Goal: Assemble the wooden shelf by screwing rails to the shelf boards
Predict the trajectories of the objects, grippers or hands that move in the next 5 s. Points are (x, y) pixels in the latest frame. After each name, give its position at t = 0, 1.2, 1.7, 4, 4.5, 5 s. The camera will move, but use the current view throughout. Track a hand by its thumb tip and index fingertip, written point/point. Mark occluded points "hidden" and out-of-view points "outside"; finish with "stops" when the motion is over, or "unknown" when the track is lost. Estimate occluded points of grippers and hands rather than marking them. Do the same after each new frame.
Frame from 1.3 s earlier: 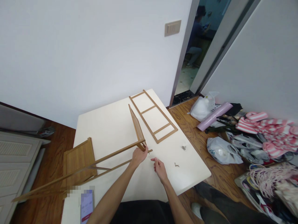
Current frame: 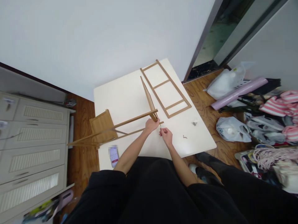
wooden side frame with diagonal brace: (116, 130) (116, 131) (119, 132) (123, 134) (123, 134) (125, 134)
wooden shelf board: (149, 98) (148, 98) (150, 99) (153, 103) stops

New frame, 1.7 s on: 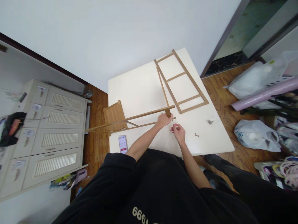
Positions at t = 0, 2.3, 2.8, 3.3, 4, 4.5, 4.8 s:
wooden side frame with diagonal brace: (129, 123) (133, 125) (133, 125) (135, 126) stops

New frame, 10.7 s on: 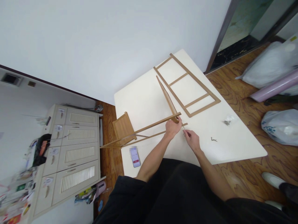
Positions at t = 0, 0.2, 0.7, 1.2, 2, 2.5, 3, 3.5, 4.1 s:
wooden side frame with diagonal brace: (143, 134) (143, 134) (143, 134) (141, 133) (129, 121) (140, 125) (141, 121) (141, 122) (134, 124)
wooden shelf board: (168, 99) (168, 99) (168, 99) (165, 100) (166, 101) (176, 111) (179, 115) (180, 117) (171, 120)
small metal hex key: (184, 129) (184, 129) (184, 129) (191, 123) (178, 111) (185, 124) hidden hidden (176, 135)
left hand: (180, 117)/(180, 123) (180, 117)/(180, 123) (180, 117)/(180, 123) (175, 116)/(176, 121) (168, 108)/(168, 113) (174, 113)/(172, 116) (171, 109)/(167, 112) (172, 108)/(169, 117) (164, 136)/(162, 121)
right hand: (184, 130)/(183, 132) (184, 130)/(183, 131) (184, 130)/(182, 131) (194, 122)/(191, 123) (178, 112)/(179, 116) (184, 125)/(183, 128) (186, 130)/(182, 126) (172, 134)/(178, 136) (166, 135)/(173, 139)

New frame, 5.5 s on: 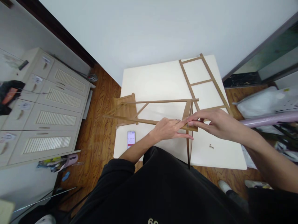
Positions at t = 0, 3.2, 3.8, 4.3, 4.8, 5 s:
small metal hex key: (189, 123) hidden (191, 130) (190, 131) (186, 127) (184, 126)
left hand: (192, 139)/(187, 119) (191, 143)/(183, 125) (191, 140)/(183, 124) (190, 139)/(183, 123) (188, 139)/(186, 124) (189, 139)/(184, 126)
right hand: (192, 124)/(187, 124) (185, 126)/(193, 129) (192, 137)/(186, 136) (191, 139)/(185, 129) (180, 134)/(190, 129) (183, 132)/(190, 131)

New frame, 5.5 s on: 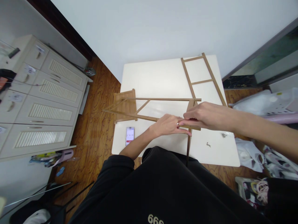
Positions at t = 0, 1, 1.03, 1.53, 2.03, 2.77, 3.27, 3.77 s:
left hand: (192, 134)/(181, 127) (195, 145)/(179, 129) (196, 146)/(180, 129) (192, 132)/(188, 122) stops
right hand: (182, 124)/(195, 126) (179, 123)/(194, 126) (179, 123)/(194, 126) (179, 121)/(194, 124) (181, 119)/(178, 116) (191, 121)/(187, 123) (186, 124)/(193, 127) unknown

